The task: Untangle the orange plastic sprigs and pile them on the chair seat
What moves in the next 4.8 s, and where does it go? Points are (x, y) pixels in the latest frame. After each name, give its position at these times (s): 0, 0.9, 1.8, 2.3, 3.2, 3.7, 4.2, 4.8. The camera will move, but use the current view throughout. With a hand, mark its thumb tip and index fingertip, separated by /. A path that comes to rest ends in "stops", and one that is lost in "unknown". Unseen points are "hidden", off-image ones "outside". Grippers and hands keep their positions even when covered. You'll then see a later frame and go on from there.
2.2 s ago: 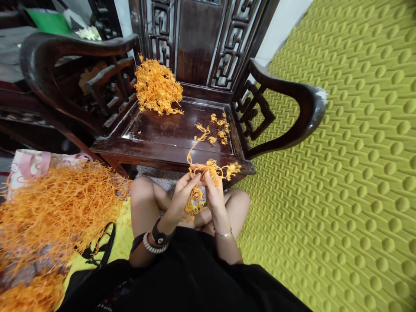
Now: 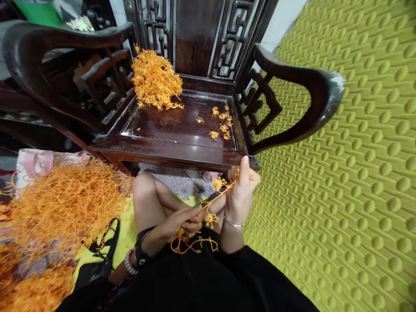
orange plastic sprig: (205, 211) (179, 202) (180, 212) (171, 180) (164, 177) (168, 183) (187, 208) (175, 198)
left hand: (204, 207)/(192, 222) (184, 180)/(179, 195) (184, 189)/(178, 209) (168, 174)/(168, 193) (161, 167)/(159, 187) (172, 176)/(169, 198) (194, 196)/(186, 214) (178, 186)/(174, 206)
right hand: (245, 157)/(241, 182) (219, 125)/(222, 129) (276, 123)/(256, 132) (201, 104)/(201, 104) (195, 114)/(198, 117) (185, 142)/(176, 141) (188, 146)/(192, 167) (224, 113)/(225, 124)

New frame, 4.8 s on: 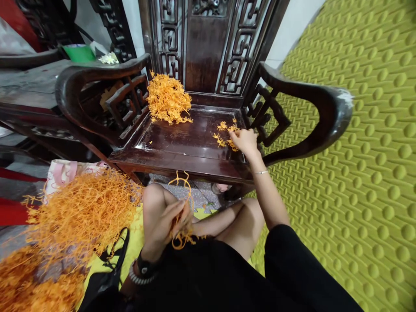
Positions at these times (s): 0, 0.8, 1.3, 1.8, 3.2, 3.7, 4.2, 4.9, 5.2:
orange plastic sprig: (182, 212) (193, 195) (192, 204) (180, 206) (211, 180) (197, 192) (200, 200) (201, 208) (214, 220)
left hand: (185, 200)/(181, 221) (189, 183)/(194, 188) (188, 195)/(190, 208) (177, 192)/(174, 204) (183, 214)/(187, 211) (200, 209)/(196, 193) (201, 207)/(201, 212) (198, 205)/(198, 211) (186, 233)/(176, 248)
right hand: (230, 128)/(232, 138) (205, 193)/(211, 200) (213, 193)/(217, 195) (218, 200)/(214, 192) (208, 191)/(207, 210) (197, 196)/(193, 196) (202, 197)/(204, 200) (218, 193)/(215, 207) unknown

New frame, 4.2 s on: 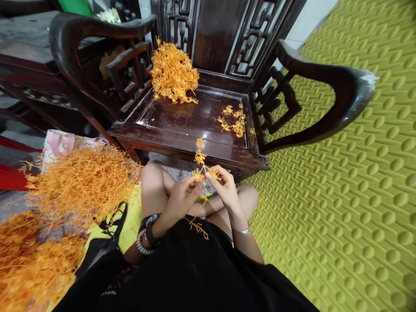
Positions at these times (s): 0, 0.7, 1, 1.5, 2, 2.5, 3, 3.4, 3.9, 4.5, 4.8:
orange plastic sprig: (202, 176) (203, 184) (216, 193) (235, 173) (246, 176) (223, 164) (256, 156) (228, 166) (239, 173) (162, 155) (174, 153)
left hand: (203, 182)/(202, 188) (200, 180)/(199, 187) (188, 202)/(178, 215) (186, 149)/(188, 154) (224, 133)/(222, 135) (218, 157)/(207, 171) (131, 143)/(139, 162) (219, 131)/(215, 137) (235, 149)/(237, 142) (142, 147)/(151, 162) (156, 136)/(159, 156)
right hand: (205, 173)/(207, 176) (221, 169)/(216, 184) unknown

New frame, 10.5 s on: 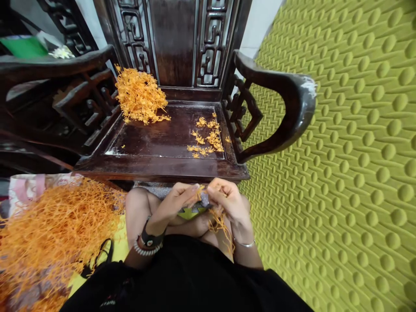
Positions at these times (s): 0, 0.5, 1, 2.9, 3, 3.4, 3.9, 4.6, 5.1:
orange plastic sprig: (216, 212) (238, 222) (242, 223) hidden hidden hidden hidden hidden hidden
small heap of orange plastic florets: (207, 137) (207, 137) (207, 137) (207, 137) (207, 137) (219, 130) (221, 129) (217, 133) (217, 133)
left hand: (196, 182)/(186, 203) (198, 152)/(193, 160) (205, 149)/(202, 150) unknown
right hand: (208, 188)/(213, 196) (256, 184)/(253, 193) (248, 196)/(246, 203) (173, 154)/(170, 146) (183, 146)/(180, 140) (206, 128)/(208, 125) (202, 129)/(205, 122) (190, 124)/(190, 118) (176, 102)/(178, 93)

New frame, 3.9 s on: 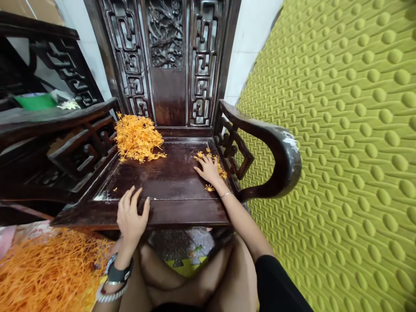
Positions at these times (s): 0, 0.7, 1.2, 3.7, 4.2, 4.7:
tangled clump of orange plastic sprigs: (138, 139) (138, 139) (138, 139) (116, 113) (136, 134) hidden
left hand: (147, 200)/(141, 189) (148, 200)/(144, 192) (151, 198)/(148, 190) (161, 103)/(134, 84) (138, 129)/(124, 124) unknown
right hand: (195, 165)/(198, 158) (183, 161)/(183, 154) (170, 141)/(171, 133) unknown

